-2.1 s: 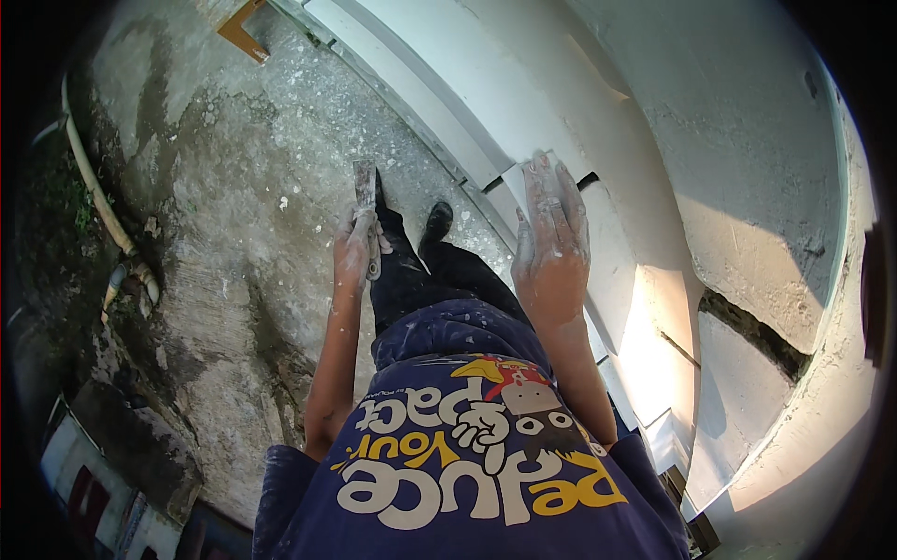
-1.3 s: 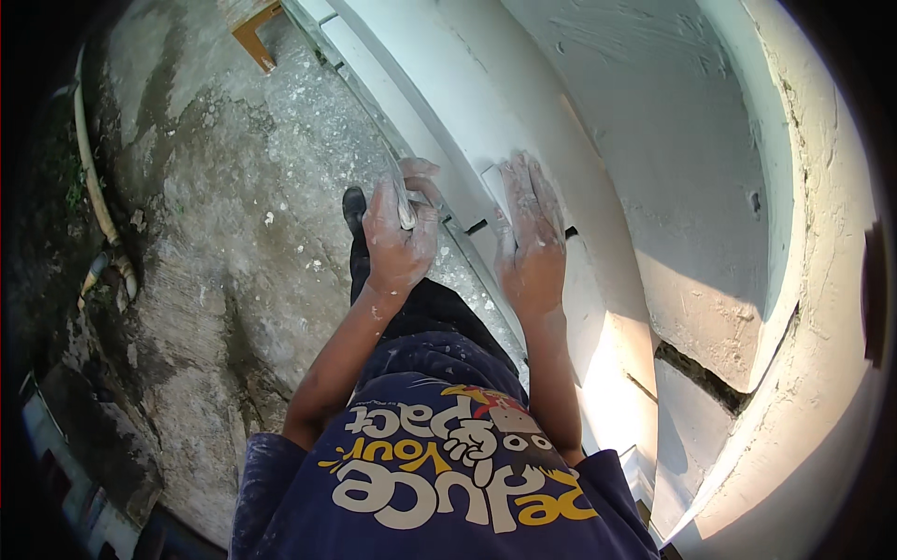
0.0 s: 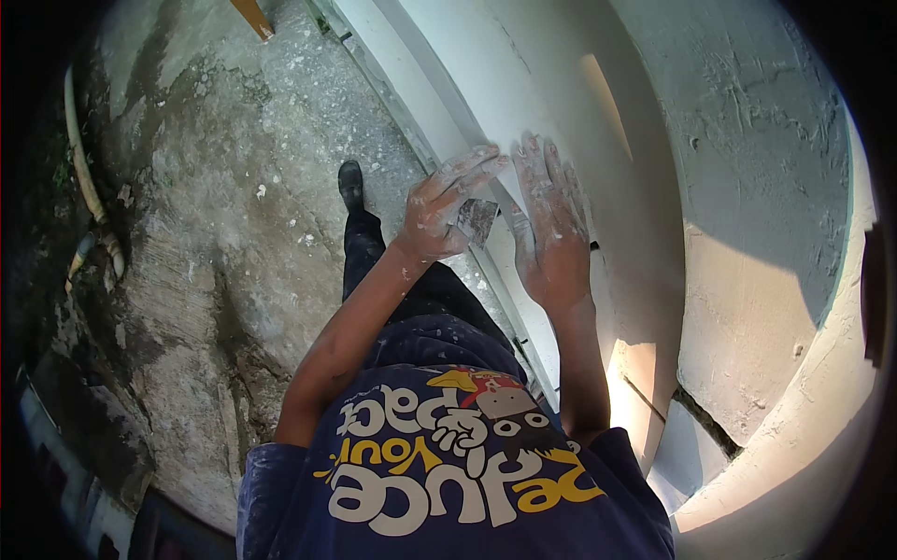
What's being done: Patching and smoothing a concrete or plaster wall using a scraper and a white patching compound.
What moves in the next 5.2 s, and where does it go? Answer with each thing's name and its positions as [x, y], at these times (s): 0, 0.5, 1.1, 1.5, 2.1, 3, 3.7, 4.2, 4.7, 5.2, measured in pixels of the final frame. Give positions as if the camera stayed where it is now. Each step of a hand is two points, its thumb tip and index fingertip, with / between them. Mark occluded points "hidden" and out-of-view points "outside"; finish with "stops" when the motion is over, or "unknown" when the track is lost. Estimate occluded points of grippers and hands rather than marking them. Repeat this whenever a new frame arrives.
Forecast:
metal putty scraper: [475, 220] [339, 207] [262, 206] [335, 30] outside outside outside outside outside outside
folded white sandpaper: [514, 189] [510, 117] [443, 8] outside outside outside outside outside outside outside
left hand: [470, 202]/[495, 156] [329, 226]/[331, 194] [264, 211]/[261, 195] [330, 40]/[350, 34] outside outside outside outside stops
right hand: [527, 208]/[523, 151] [512, 202]/[515, 154] [440, 42]/outside [424, 54]/[441, 2] [399, 28]/[444, 19] outside outside outside outside outside

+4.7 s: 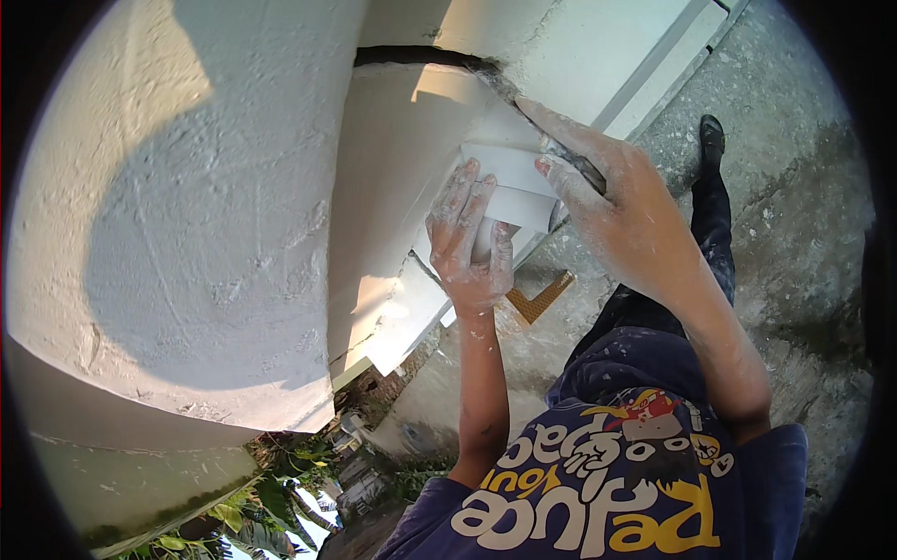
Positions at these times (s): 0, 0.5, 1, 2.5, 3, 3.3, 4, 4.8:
metal putty scraper: [544, 136] [548, 130] [515, 131] [499, 132] [529, 144] [483, 107] [409, 85] [419, 85]
folded white sandpaper: [507, 193] [510, 188] [500, 197] [506, 201] [508, 195] [493, 213] stops
right hand: [552, 168]/[536, 114] [553, 159]/[523, 92] [553, 169]/[514, 94] [513, 163]/[487, 101] [539, 180]/[519, 123] [515, 175]/[485, 102] [496, 168]/[425, 89] [495, 145]/[405, 58]

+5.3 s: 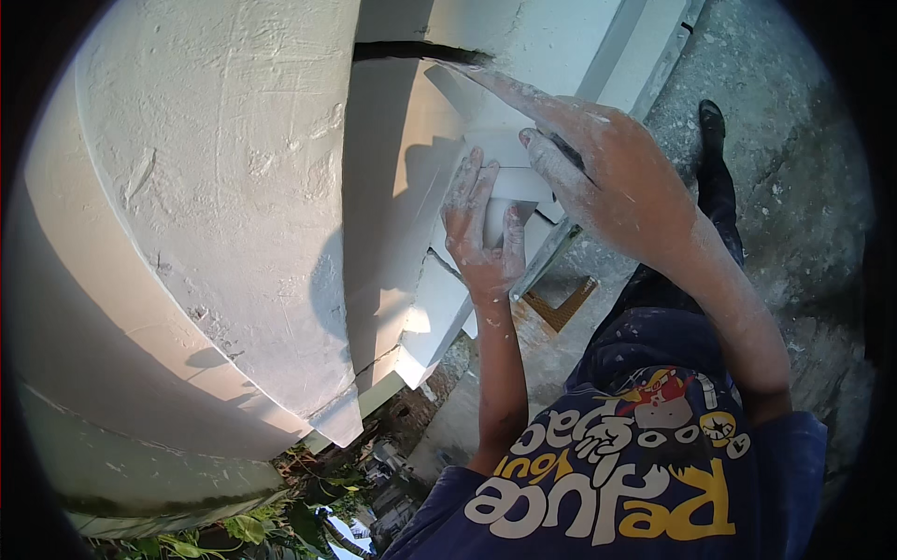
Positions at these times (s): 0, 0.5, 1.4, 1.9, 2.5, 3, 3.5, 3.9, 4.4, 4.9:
metal putty scraper: [526, 119] [498, 90] [541, 156] [545, 181] [543, 145] [557, 185] [544, 222] [537, 165] [535, 185] [534, 182]
folded white sandpaper: [512, 182] [513, 179] [514, 195] [502, 211] [516, 182] [504, 201] [506, 202] [507, 203] [499, 211] [494, 221]
left hand: [514, 205]/[495, 165] [511, 207]/[494, 168] [511, 206]/[497, 173] [510, 209]/[489, 180] [513, 210]/[494, 171] [522, 213]/[490, 177] [520, 217]/[483, 181] [525, 213]/[491, 173] [523, 214]/[487, 174] [519, 224]/[482, 182]
right hand: [541, 144]/[510, 79] [514, 104]/[503, 93] [458, 82]/[477, 121] [435, 98]/[449, 118] [488, 83]/[495, 116] [448, 92]/[459, 109] [437, 108]/[437, 120] [479, 93]/[485, 130] [438, 84]/[461, 108] [442, 87]/[444, 118]

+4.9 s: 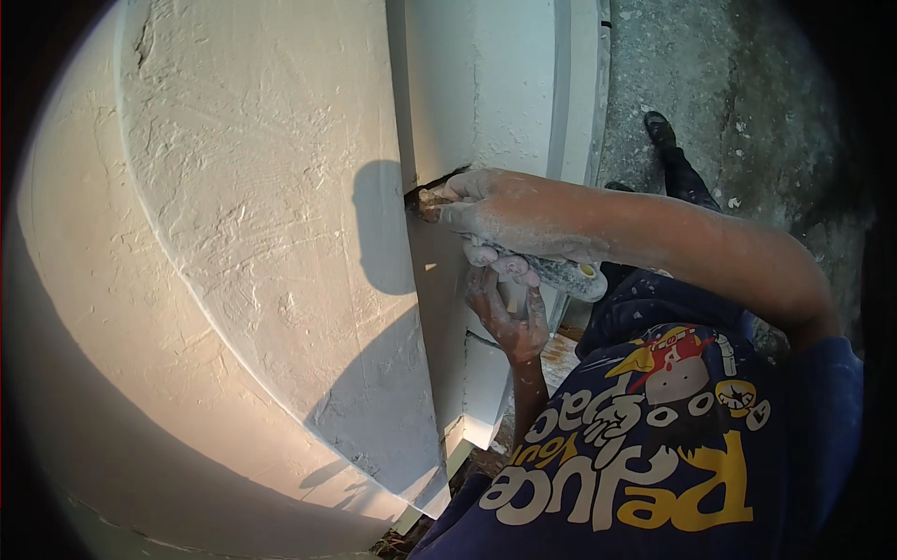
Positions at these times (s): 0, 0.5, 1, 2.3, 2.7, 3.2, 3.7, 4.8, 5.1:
metal putty scraper: [535, 263] [518, 276] [517, 268] [524, 258] [526, 267] [488, 326] [523, 227] [369, 273] [358, 272]
folded white sandpaper: [513, 291] [516, 289] [519, 286] [517, 284] [514, 290] [519, 277] [524, 262] hidden hidden
left hand: [534, 285]/[492, 262] [540, 287]/[483, 263] [531, 279]/[488, 266] [536, 280]/[495, 255] [536, 283]/[486, 260] [521, 295]/[488, 279] [543, 284]/[497, 249] [547, 314]/[511, 294] [553, 309]/[512, 285]
right hand: [441, 212]/[449, 232] [438, 230]/[428, 236] [414, 232]/[419, 247] [413, 219]/[448, 242] [434, 223]/[465, 255] [422, 252]/[439, 271] [447, 215]/[471, 208] [451, 263]/[406, 249] [446, 274]/[403, 254]

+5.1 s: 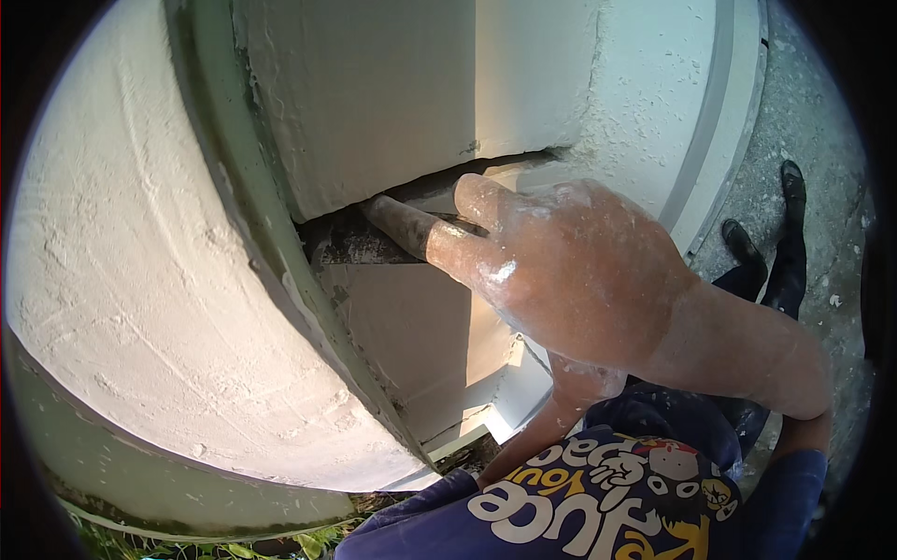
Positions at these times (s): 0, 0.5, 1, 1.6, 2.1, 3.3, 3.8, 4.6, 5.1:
metal putty scraper: [385, 244] [474, 241] [513, 196] [461, 194] [422, 186] [432, 182] [559, 146] [548, 148] [538, 135]
folded white sandpaper: hidden hidden [595, 287] [601, 322] [602, 333] hidden [612, 277] [597, 313] [612, 284]
left hand: [623, 346]/[590, 300] [576, 384]/[534, 333] [629, 331]/[581, 276] [632, 326]/[587, 275] [629, 335]/[598, 295] [629, 327]/[594, 279] [642, 316]/[593, 259] [636, 305]/[596, 262] [627, 304]/[599, 260]
right hand: [502, 278]/[451, 236] [560, 284]/[510, 224] [574, 272]/[538, 205] [583, 241]/[524, 180] [557, 248]/[497, 186] [552, 267]/[471, 179] [621, 226]/[594, 152] [601, 253]/[595, 181] [612, 223]/[599, 171]

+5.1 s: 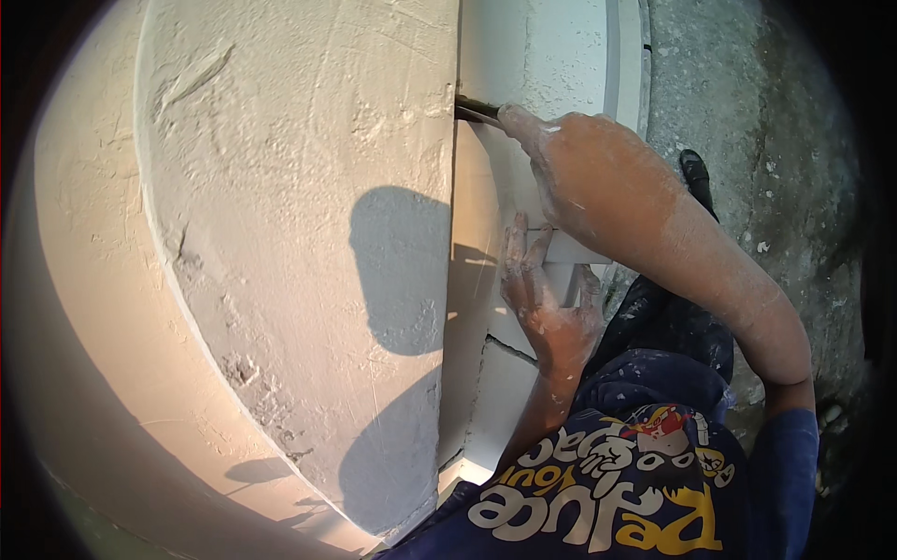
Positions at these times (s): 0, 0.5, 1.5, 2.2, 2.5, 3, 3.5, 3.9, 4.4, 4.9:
metal putty scraper: [486, 119] [499, 125] [593, 159] [561, 116] [579, 121] [578, 115] [601, 100] [576, 119] [614, 134] [613, 151]
folded white sandpaper: [565, 252] [566, 244] [558, 200] [576, 189] [593, 177] [577, 167] [598, 227] [602, 216] [595, 226] [573, 223]
left hand: [582, 270]/[549, 231] [583, 269]/[547, 234] [586, 244]/[545, 206] [601, 213]/[537, 183] [603, 212]/[565, 172] [618, 181]/[588, 171] [609, 206]/[574, 203] [613, 203]/[580, 201] [607, 215]/[569, 212] [589, 220]/[567, 218]
right hand: [557, 176]/[537, 140] [561, 162]/[523, 118] [618, 164]/[563, 116] [592, 134]/[533, 91] [580, 130]/[516, 111] [587, 123]/[521, 103] [594, 121]/[522, 104] [602, 131]/[527, 100] [616, 143]/[542, 102] [594, 170]/[547, 118]

